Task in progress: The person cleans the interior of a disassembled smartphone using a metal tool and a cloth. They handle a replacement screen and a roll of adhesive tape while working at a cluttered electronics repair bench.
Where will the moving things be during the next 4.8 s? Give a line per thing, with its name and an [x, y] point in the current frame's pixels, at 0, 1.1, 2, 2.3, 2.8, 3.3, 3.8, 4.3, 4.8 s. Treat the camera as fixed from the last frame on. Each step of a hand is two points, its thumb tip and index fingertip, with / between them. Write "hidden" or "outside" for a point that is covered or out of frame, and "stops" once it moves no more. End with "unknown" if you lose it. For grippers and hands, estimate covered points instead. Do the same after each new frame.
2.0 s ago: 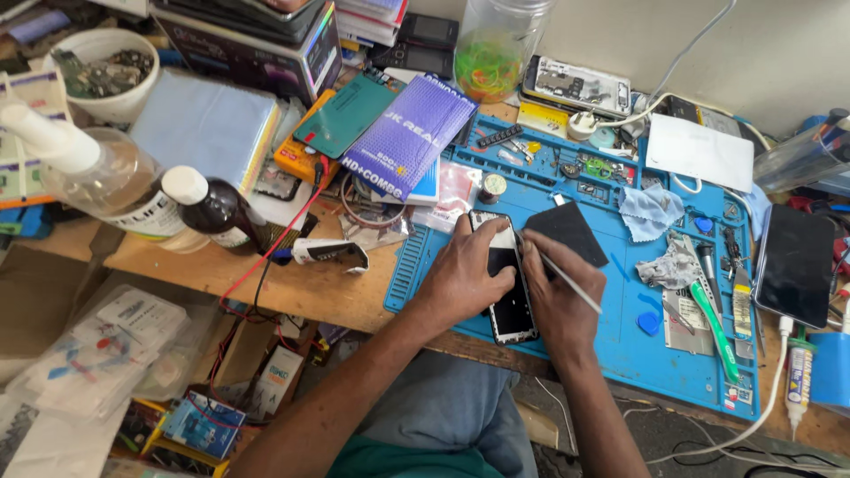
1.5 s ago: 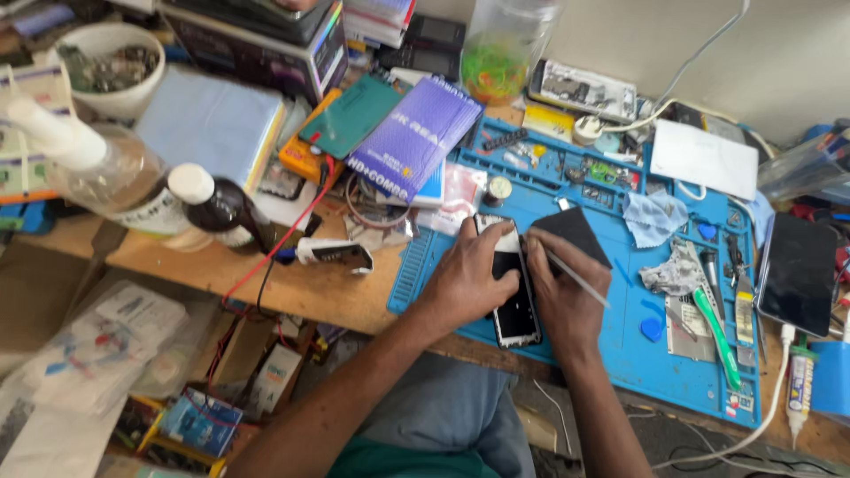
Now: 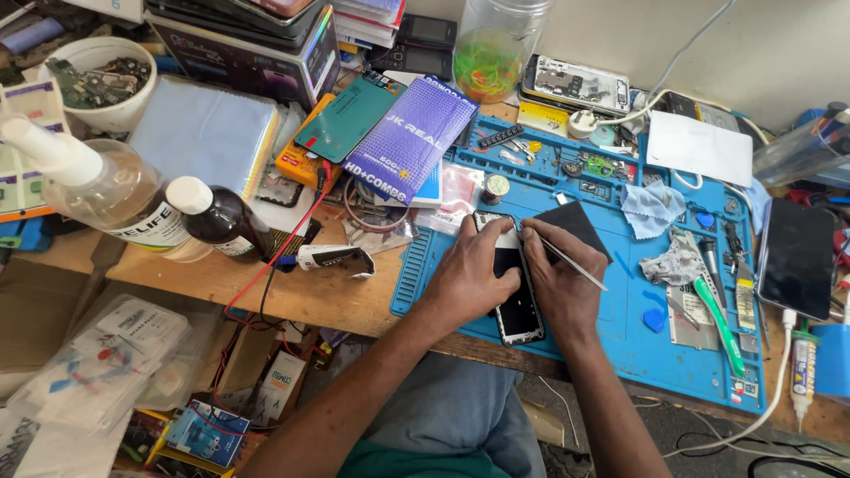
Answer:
white and black smartphone frame: [510, 280] [506, 276] [503, 292] [502, 294] [504, 297] [504, 287] [498, 284] stops
metal tweezers: [564, 259] [604, 263] [602, 290] stops
light blue cleaning cloth: [651, 208] [651, 208] [536, 261] [528, 226] [530, 242] [564, 394] [540, 351] [517, 320] [470, 277]
left hand: [515, 274]/[504, 220] [510, 263]/[488, 187] [494, 255]/[500, 222] [498, 257]/[513, 241] [502, 259]/[515, 241] [499, 253]/[506, 218] [470, 237]/[488, 210] [453, 234]/[486, 206] [455, 231]/[497, 204]
right hand: [527, 230]/[529, 219] [610, 286]/[630, 308] [543, 259]/[544, 244] [548, 202]/[545, 204] [529, 231]/[534, 229] [575, 391]/[578, 377] [522, 367]/[515, 344] [523, 343]/[512, 322] [505, 276]/[497, 267]

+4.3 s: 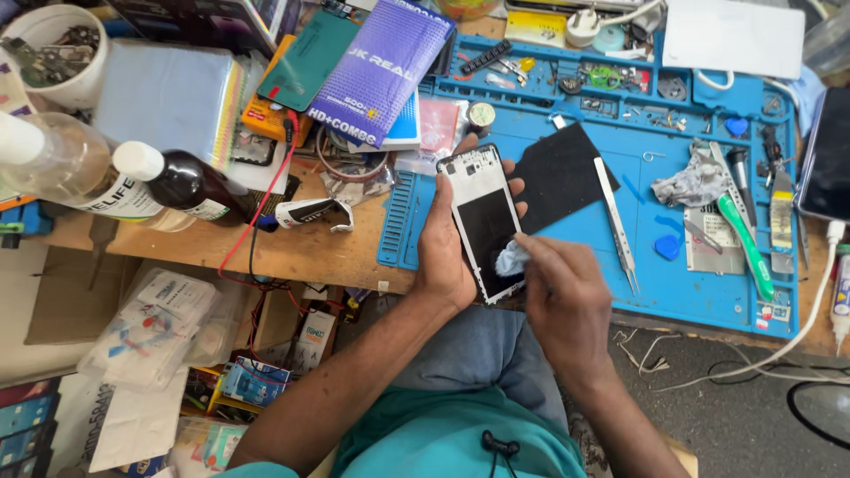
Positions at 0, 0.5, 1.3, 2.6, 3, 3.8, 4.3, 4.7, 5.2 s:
white and black smartphone frame: [486, 223] [487, 221] [491, 234] [520, 200] [546, 175] [544, 184] [542, 193] [535, 196] [535, 196]
light blue cleaning cloth: [513, 259] [459, 219] [467, 164] [726, 175] stops
red adhesive tape roll: hidden hidden hidden hidden hidden hidden [809, 180] [709, 200] [777, 186]
silver-white tape roll: hidden hidden hidden hidden hidden hidden [799, 135] [733, 173] [739, 175]
flat black replacement screen: [560, 175] [560, 175] [560, 175] [560, 175] [560, 175] [558, 183] [555, 189] [544, 200] [544, 200]
left hand: [437, 175]/[473, 140] [438, 171]/[482, 135] [448, 180]/[487, 149] [549, 172]/[563, 124] [561, 165]/[577, 92] unknown
right hand: [521, 282]/[507, 262] [496, 215]/[485, 205] [485, 187]/[470, 165] [645, 246]/[663, 213] outside unknown

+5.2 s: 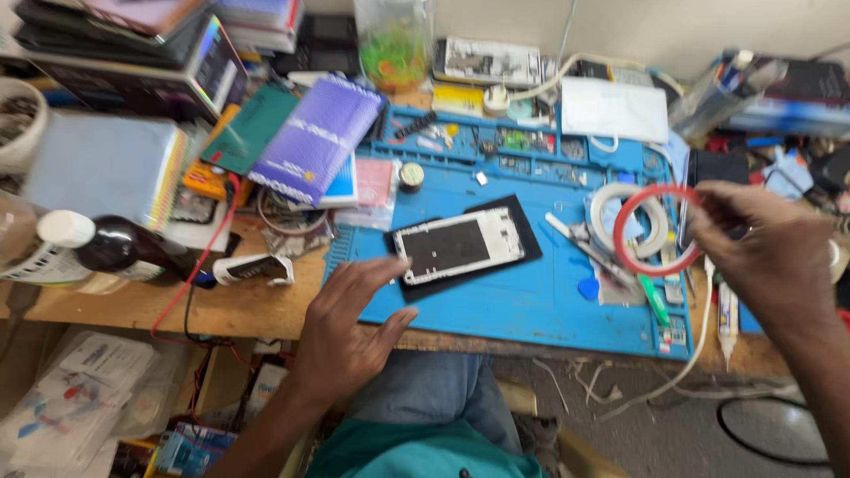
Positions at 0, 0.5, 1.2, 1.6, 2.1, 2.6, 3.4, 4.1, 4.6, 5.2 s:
red adhesive tape roll: [659, 230] [677, 306] [466, 277] [438, 261] [382, 326] [362, 354] [365, 337] [363, 353] [374, 352] [358, 341]
left hand: [418, 315]/[407, 255] [435, 293]/[441, 217] [444, 270]/[452, 254] [399, 250]/[414, 250] [346, 308]/[355, 303] [310, 349]/[329, 341] [320, 321]/[340, 333] [305, 329]/[336, 336] [304, 335]/[346, 336] [293, 339]/[330, 342]
right hand: [688, 215]/[699, 195] [695, 283]/[705, 258] [511, 292]/[510, 262] [478, 291]/[477, 271] [438, 373]/[443, 340] [398, 370]/[389, 360] [406, 355]/[392, 352] [396, 368]/[387, 365] [407, 372]/[398, 371] [429, 381]/[425, 353]

